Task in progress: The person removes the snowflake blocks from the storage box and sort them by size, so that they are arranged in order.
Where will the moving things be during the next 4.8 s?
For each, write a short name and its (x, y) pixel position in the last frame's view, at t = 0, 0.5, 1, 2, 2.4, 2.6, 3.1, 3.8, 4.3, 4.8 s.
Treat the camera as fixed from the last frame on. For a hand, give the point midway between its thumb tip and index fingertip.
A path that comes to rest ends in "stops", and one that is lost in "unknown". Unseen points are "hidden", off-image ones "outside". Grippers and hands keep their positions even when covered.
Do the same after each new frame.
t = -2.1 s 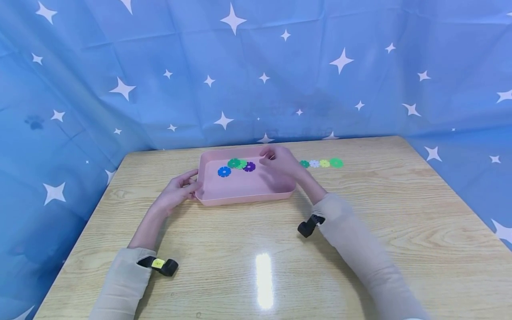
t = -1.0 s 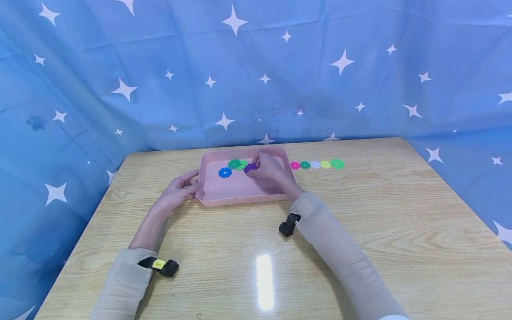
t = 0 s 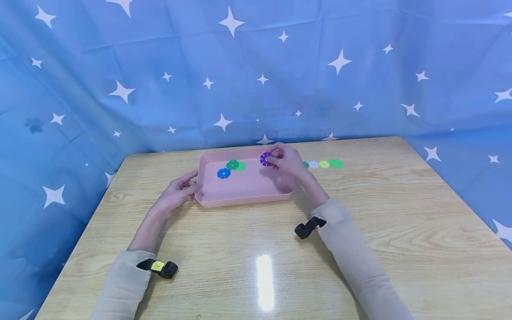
purple snowflake block: (266, 159) (289, 151) (314, 152) (352, 161) (350, 163) stops
right hand: (274, 155) (296, 148) (324, 148) (362, 158) (359, 161) (359, 162) (356, 154) (322, 151) (296, 153) (274, 157)

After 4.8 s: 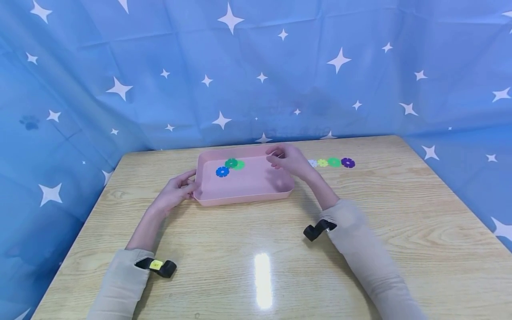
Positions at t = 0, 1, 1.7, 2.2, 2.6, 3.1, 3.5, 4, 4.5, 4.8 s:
light green snowflake block: (238, 164) (238, 164) (241, 172) (242, 172) (252, 162) (277, 152) (300, 150) (328, 150) (352, 154) (361, 159)
right hand: (273, 156) (243, 166) (246, 172) (248, 168) (259, 157) (285, 149) (309, 146) (337, 146) (362, 152) (371, 156)

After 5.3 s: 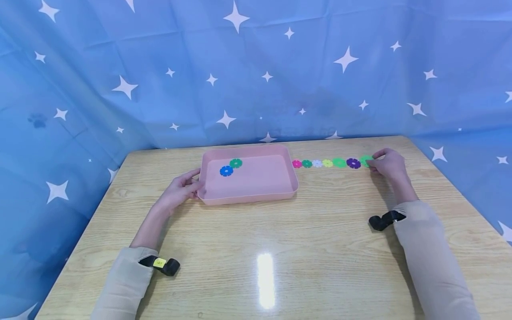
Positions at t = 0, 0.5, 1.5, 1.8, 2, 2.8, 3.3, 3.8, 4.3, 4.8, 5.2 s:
blue snowflake block: (226, 171) (226, 171) (226, 171) (226, 171) (226, 171) (226, 171) (229, 173) (232, 172) (250, 159) (281, 146) (305, 144)
right hand: (379, 161) (375, 155) (304, 150) (282, 152) (270, 156) (236, 172) (234, 174) (238, 172) (256, 156) (288, 142) (314, 140)

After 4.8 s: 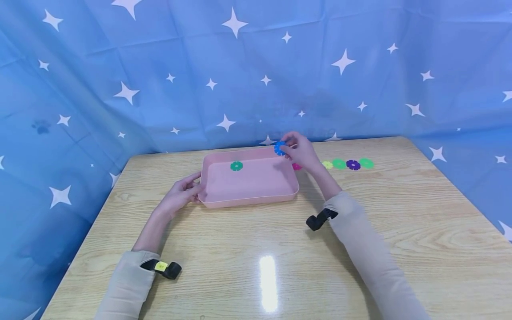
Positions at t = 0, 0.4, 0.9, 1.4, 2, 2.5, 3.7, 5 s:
blue snowflake block: (281, 148) (305, 146) (341, 152) (375, 156) (380, 162) stops
right hand: (288, 144) (313, 142) (350, 147) (383, 150) (389, 158) (391, 157) (315, 144) (245, 166)

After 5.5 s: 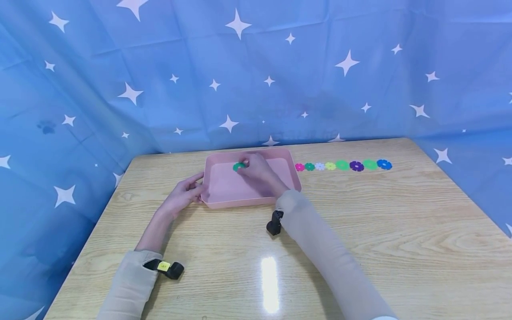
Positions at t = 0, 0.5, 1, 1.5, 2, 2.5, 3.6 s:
dark green snowflake block: (239, 166) (243, 167) (251, 165) (265, 153) (296, 142) (339, 142) hidden
right hand: (244, 167) (247, 167) (256, 165) (271, 150) (304, 138) (347, 138) unknown

